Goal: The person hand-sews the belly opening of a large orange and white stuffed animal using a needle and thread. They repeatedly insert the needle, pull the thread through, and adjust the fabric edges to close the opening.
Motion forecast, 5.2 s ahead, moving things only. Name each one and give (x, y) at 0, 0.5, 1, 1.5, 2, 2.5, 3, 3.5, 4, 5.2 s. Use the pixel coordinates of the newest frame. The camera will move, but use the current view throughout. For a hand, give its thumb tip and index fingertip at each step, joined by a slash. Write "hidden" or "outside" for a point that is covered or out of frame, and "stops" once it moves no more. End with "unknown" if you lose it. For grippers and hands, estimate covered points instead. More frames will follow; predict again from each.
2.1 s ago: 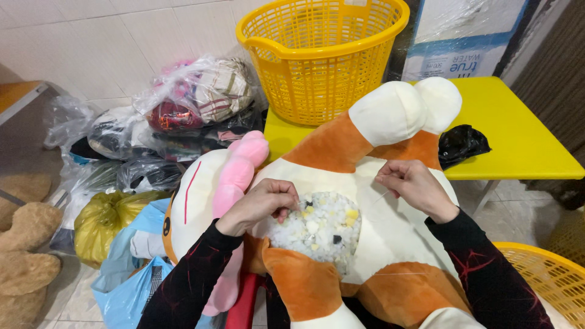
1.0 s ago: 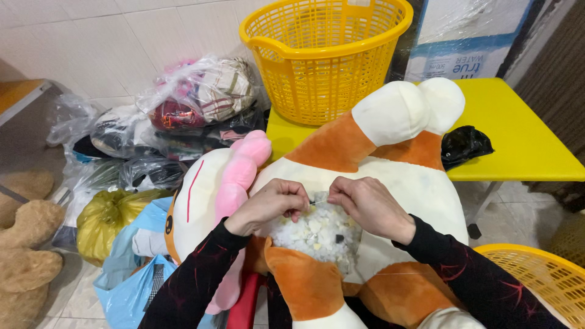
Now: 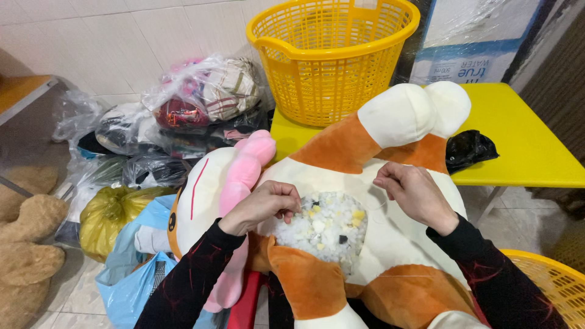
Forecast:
large orange and white stuffed animal: (343, 208) (343, 208) (343, 208) (343, 208) (343, 208) (343, 208) (343, 208) (343, 208) (343, 208) (327, 208)
sewing needle with white thread: (303, 203) (297, 204) (299, 204) (310, 211) (312, 208) (304, 203) (342, 211) (371, 218) (496, 155) hidden
left hand: (298, 207)/(296, 211) (292, 207)/(290, 211) (295, 209)/(293, 213) (294, 212)/(299, 215) (298, 212)/(300, 216) (295, 206)/(296, 208) (334, 217)/(334, 210) (367, 229)/(367, 218) (356, 266)/(358, 265) (319, 263)/(299, 223)
right hand: (378, 180)/(383, 183) (400, 171)/(405, 174) (412, 170)/(406, 155) (320, 222)/(312, 202) (338, 206)/(335, 201) (357, 198)/(355, 193) (353, 211)/(345, 201) (370, 222)/(366, 215) (499, 164)/(502, 161) (331, 226)/(309, 205)

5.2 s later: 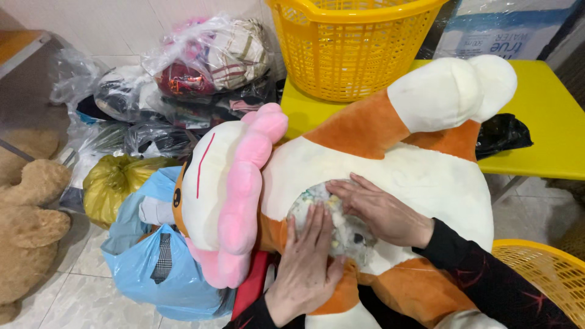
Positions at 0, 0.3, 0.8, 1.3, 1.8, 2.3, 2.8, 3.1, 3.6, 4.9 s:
large orange and white stuffed animal: (352, 196) (346, 189) (337, 186) (335, 183) (331, 179) (321, 178) (320, 176) (324, 173) (330, 178) (332, 182)
sewing needle with white thread: hidden hidden (328, 171) (322, 187) (305, 190) (291, 192) (277, 194) (283, 191) (291, 188) (286, 210)
left hand: (341, 256)/(322, 211) (352, 242)/(330, 204) (274, 253)/(275, 239) (354, 282)/(320, 225) (348, 268)/(350, 239) (323, 254)/(320, 235) (276, 217)/(282, 202) (278, 208)/(282, 199) (286, 210)/(289, 204) (303, 251)/(279, 217)
right hand: (355, 217)/(335, 192) (343, 207)/(333, 194) (348, 203)/(343, 197) (328, 181)/(324, 181) (296, 206)/(299, 208) (290, 205)/(297, 206) (283, 191)/(281, 191) (290, 187)/(286, 187) (295, 186)/(293, 185) (298, 210)/(297, 206)

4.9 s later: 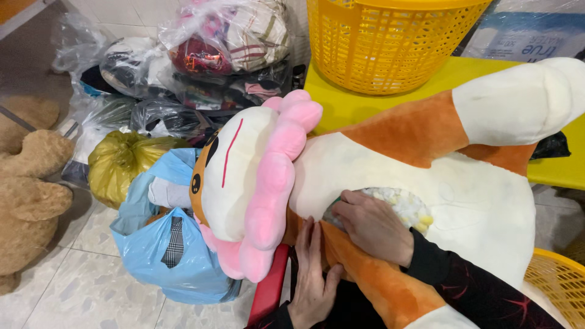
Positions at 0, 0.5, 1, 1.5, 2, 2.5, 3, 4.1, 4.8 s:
large orange and white stuffed animal: (379, 192) (379, 193) (380, 194) (381, 194) (381, 194) (380, 195) (396, 195) (382, 192) (381, 191)
sewing needle with white thread: (325, 218) (325, 218) (324, 219) (325, 220) (320, 221) (317, 220) (310, 181) hidden (324, 209)
left hand: (341, 264)/(316, 224) (344, 266)/(320, 226) (345, 267)/(320, 226) (346, 268)/(323, 227) (306, 230)/(305, 215) (302, 227)/(309, 217) (290, 178)/(299, 162) (303, 138)/(295, 127) (386, 310)/(355, 248)
right hand: (339, 219)/(337, 215) (339, 219)/(336, 216) (337, 220)/(333, 216) (333, 223)/(333, 219) (332, 222)/(331, 219) (329, 222)/(331, 219) (316, 184)/(314, 179) unknown

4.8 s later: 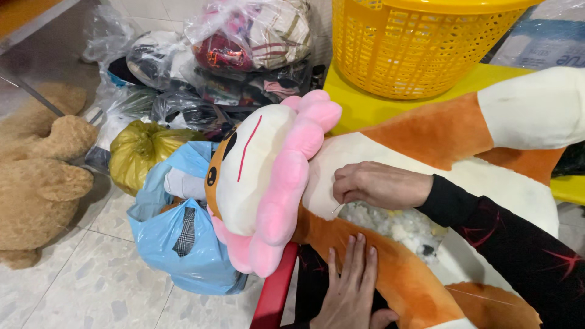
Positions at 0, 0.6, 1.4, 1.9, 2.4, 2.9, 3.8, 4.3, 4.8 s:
sewing needle with white thread: (339, 207) (341, 209) (336, 214) (336, 214) (335, 215) (335, 215) (332, 216) (319, 218) (228, 215)
left hand: (396, 314)/(368, 250) (399, 315)/(372, 252) (352, 266)/(329, 225) (353, 264)/(330, 225) (353, 265)/(331, 227) (352, 268)/(332, 228) (326, 223)/(325, 214) (313, 220)/(313, 218) (221, 229)/(217, 228)
right hand: (345, 204)/(345, 203) (352, 203)/(349, 203) (351, 216)/(348, 209) (345, 215)/(345, 208) (349, 215)/(349, 210) (354, 216)/(348, 209) (345, 218)/(344, 213) (362, 216)/(357, 196) (426, 189)/(433, 184)

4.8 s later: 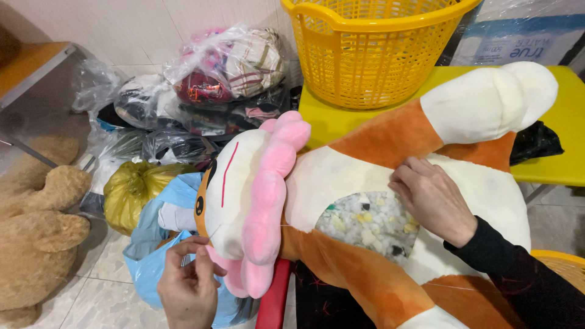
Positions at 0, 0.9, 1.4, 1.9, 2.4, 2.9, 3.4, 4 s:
sewing needle with white thread: (211, 237) (331, 190) (479, 200) (460, 179) (454, 170) (456, 42) (306, 208) (314, 215)
left hand: (206, 251)/(202, 251) (321, 247)/(319, 210) (280, 274)/(278, 269) (274, 270)/(273, 263) (268, 275)/(273, 263) (269, 166)/(273, 155) (363, 311)/(336, 257) (397, 313)/(361, 254)
right hand: (391, 185)/(397, 181) (353, 186)/(339, 191) (556, 143)/(556, 151) (539, 146)/(559, 149) (531, 131)/(538, 136) (466, 11)/(455, 17) (316, 204)/(316, 208) (331, 216)/(320, 215)

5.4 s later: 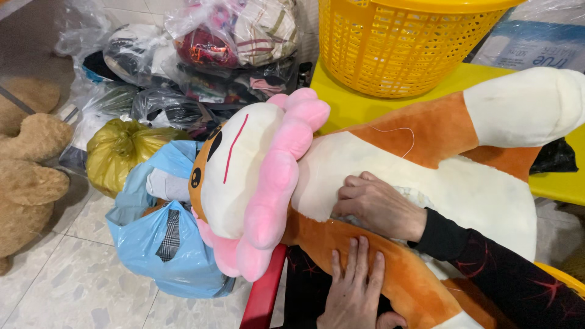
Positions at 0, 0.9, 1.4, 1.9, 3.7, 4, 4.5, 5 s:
sewing needle with white thread: (333, 216) (332, 215) (331, 215) (327, 219) (423, 283) (434, 289) (413, 187) (389, 213)
left hand: (401, 320)/(375, 254) (401, 321)/(376, 255) (401, 323)/(376, 256) (400, 321)/(376, 255) (381, 300)/(375, 269) (375, 267)/(380, 250) (393, 278)/(399, 274) (440, 304)/(441, 299)
right hand: (348, 220)/(338, 216) (351, 220)/(338, 215) (347, 221)/(337, 217) (341, 222)/(333, 219) outside (572, 212)/(554, 196) (443, 210)/(423, 188) (396, 222)/(401, 213)

